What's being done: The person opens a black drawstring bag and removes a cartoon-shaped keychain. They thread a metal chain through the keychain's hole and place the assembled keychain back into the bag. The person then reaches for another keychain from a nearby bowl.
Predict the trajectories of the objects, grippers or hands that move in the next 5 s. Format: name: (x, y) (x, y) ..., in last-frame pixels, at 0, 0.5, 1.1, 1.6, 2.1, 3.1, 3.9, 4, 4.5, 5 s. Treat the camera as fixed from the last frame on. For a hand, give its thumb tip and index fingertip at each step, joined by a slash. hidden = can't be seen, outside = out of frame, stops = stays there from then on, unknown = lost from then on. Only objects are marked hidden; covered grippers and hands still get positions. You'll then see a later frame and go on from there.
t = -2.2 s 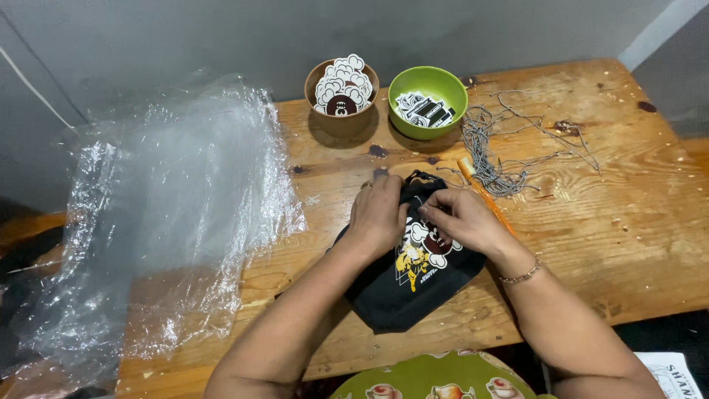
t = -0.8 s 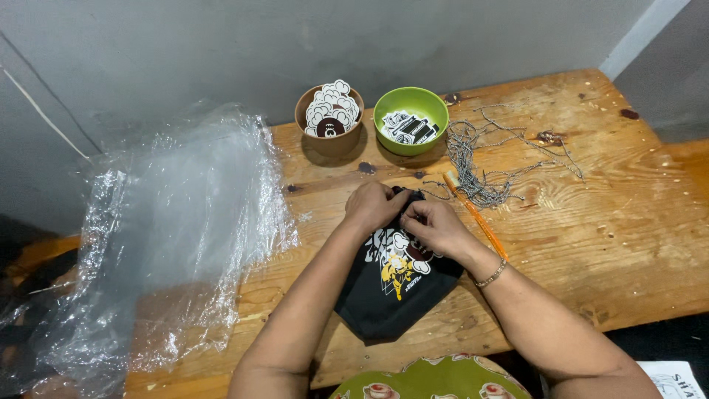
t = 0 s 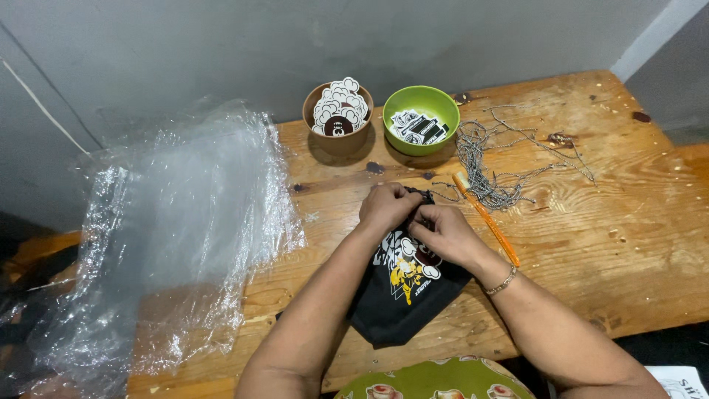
left hand: (422, 198)/(414, 204) (419, 194)/(414, 202) (406, 195)/(401, 204) (405, 197)/(404, 199) (418, 201)/(419, 199) (424, 204)/(423, 200) (422, 202)/(422, 192) (422, 203)/(423, 191) (420, 205)/(417, 191) (418, 209)/(417, 190)
right hand: (411, 226)/(415, 230) (410, 228)/(413, 231) (411, 224)/(412, 229) (412, 226)/(412, 223) (421, 207)/(422, 217) (430, 202)/(427, 199) (428, 203)/(423, 199) (425, 204)/(422, 199) stops

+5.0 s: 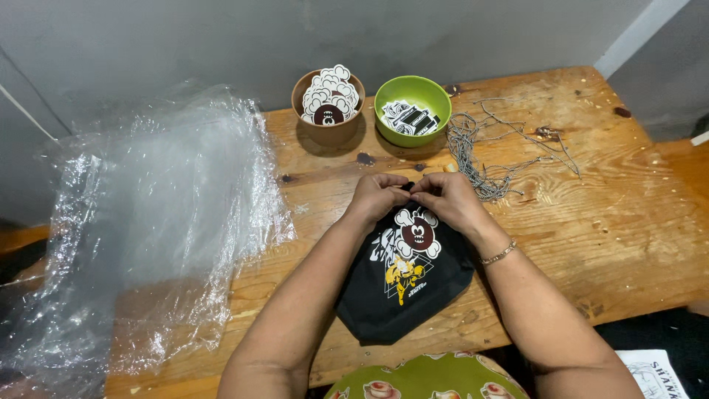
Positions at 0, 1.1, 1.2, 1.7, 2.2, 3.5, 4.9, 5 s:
skull and crossbones keychain tag: (417, 234) (417, 236) (417, 235) (417, 235) (417, 235) (417, 224) (419, 218) (418, 215)
left hand: (410, 202)/(408, 182) (409, 198)/(404, 183) (409, 199)/(404, 185) (409, 201)/(400, 184) (414, 201)/(400, 180) (418, 191)/(422, 173) (421, 198)/(410, 157) (413, 193)/(405, 158)
right hand: (412, 198)/(410, 192) (416, 197)/(410, 192) (415, 197)/(410, 192) (414, 198)/(410, 194) (414, 200)/(410, 195) (431, 188)/(431, 180) (431, 179)/(431, 176) (431, 182)/(432, 179)

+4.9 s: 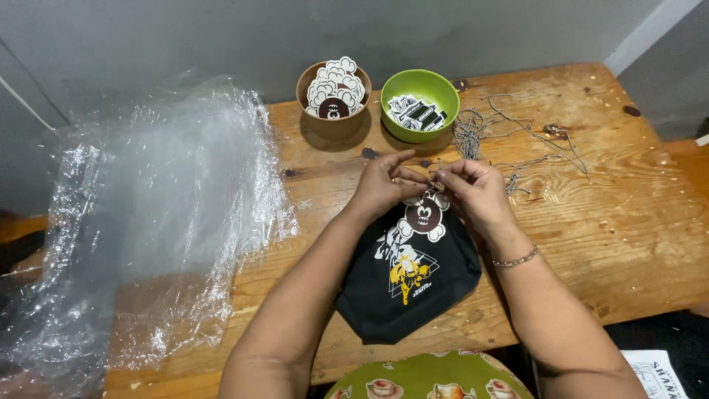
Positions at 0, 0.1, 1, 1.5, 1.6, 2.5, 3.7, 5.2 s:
skull and crossbones keychain tag: (423, 215) (423, 212) (427, 218) (437, 222) (440, 223) (445, 220) (445, 223) (437, 219)
left hand: (426, 194)/(415, 153) (417, 189)/(410, 154) (409, 185)/(395, 160) (418, 186)/(408, 153) (418, 186)/(411, 154) (422, 178)/(423, 157) (422, 189)/(432, 178) (420, 182)/(418, 171)
right hand: (437, 176)/(437, 172) (437, 178)/(438, 175) (417, 192)/(416, 190) (428, 189)/(427, 183) (427, 186)/(426, 182) (422, 193)/(420, 189) (422, 199)/(425, 189) (430, 186)/(426, 179)

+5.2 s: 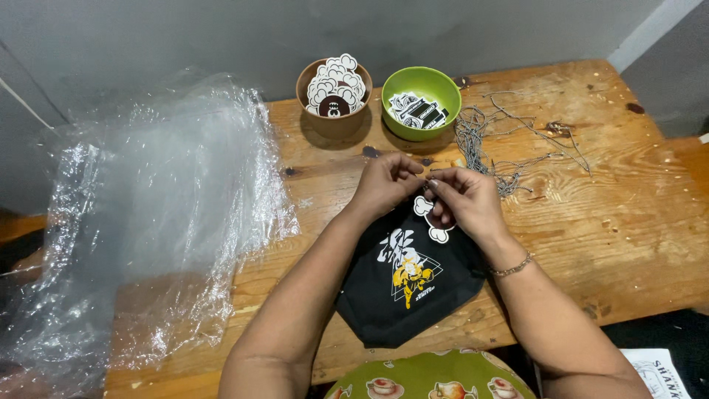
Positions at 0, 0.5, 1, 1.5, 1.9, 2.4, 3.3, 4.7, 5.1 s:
left hand: (421, 180)/(420, 169) (433, 181)/(432, 166) (423, 179)/(431, 180) (422, 187)/(425, 190) (428, 190)/(435, 185) (424, 189)/(427, 188) (428, 184)/(438, 180) (427, 188)/(429, 182) (423, 186)/(427, 183)
right hand: (431, 184)/(427, 177) (427, 197)/(424, 190) (428, 193)/(425, 188) (432, 190)/(430, 184) (431, 191)/(430, 187) (432, 189)/(431, 185) (433, 193)/(431, 191) stops

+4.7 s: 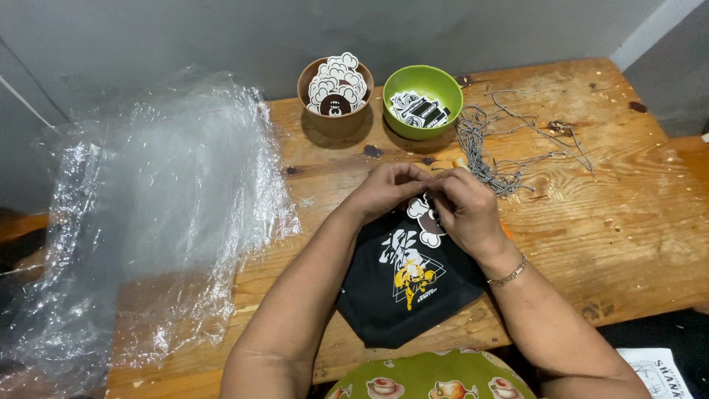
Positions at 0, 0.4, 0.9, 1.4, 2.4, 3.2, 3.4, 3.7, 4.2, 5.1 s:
black printed pouch: (412, 275) (411, 274) (411, 274) (407, 273) (400, 232) (398, 226) (402, 224) (414, 241) (427, 248) (424, 256)
skull and crossbones keychain tag: (430, 221) (429, 221) (432, 223) (438, 220) (447, 200) (456, 208) (458, 209) (477, 226) (538, 280) (538, 280)
left hand: (429, 188)/(431, 182) (425, 186)/(429, 183) (420, 189)/(423, 187) (434, 262)/(415, 213) (431, 287)/(408, 209) (366, 193)/(333, 173) (365, 187)/(347, 181) (388, 198)/(381, 180) (365, 182)/(346, 204) (405, 232)/(395, 210)
right hand: (432, 188)/(428, 190) (434, 188)/(429, 190) (432, 219)/(434, 217) (450, 187)/(459, 191) (443, 193)/(443, 169) (442, 183)/(443, 176) (433, 185)/(433, 180) (409, 194)/(401, 169) (417, 195)/(412, 188) (402, 220)/(398, 200)

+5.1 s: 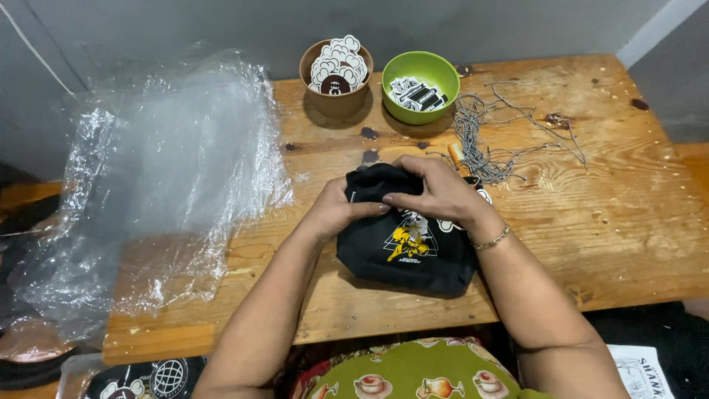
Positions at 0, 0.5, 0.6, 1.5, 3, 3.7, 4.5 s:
black printed pouch: (408, 232) (407, 229) (406, 228) (406, 228) (382, 206) stops
left hand: (391, 208)/(384, 186) (391, 199)/(383, 183) (387, 197)/(379, 182) (383, 190)/(376, 182) (403, 216)/(384, 176) (403, 214)/(385, 177) (387, 208)/(383, 176)
right hand: (388, 195)/(386, 176) (401, 208)/(388, 182) (397, 207)/(384, 183) (399, 201)/(395, 195) (383, 230)/(385, 185) (381, 230)/(387, 188) (392, 228)/(399, 227)

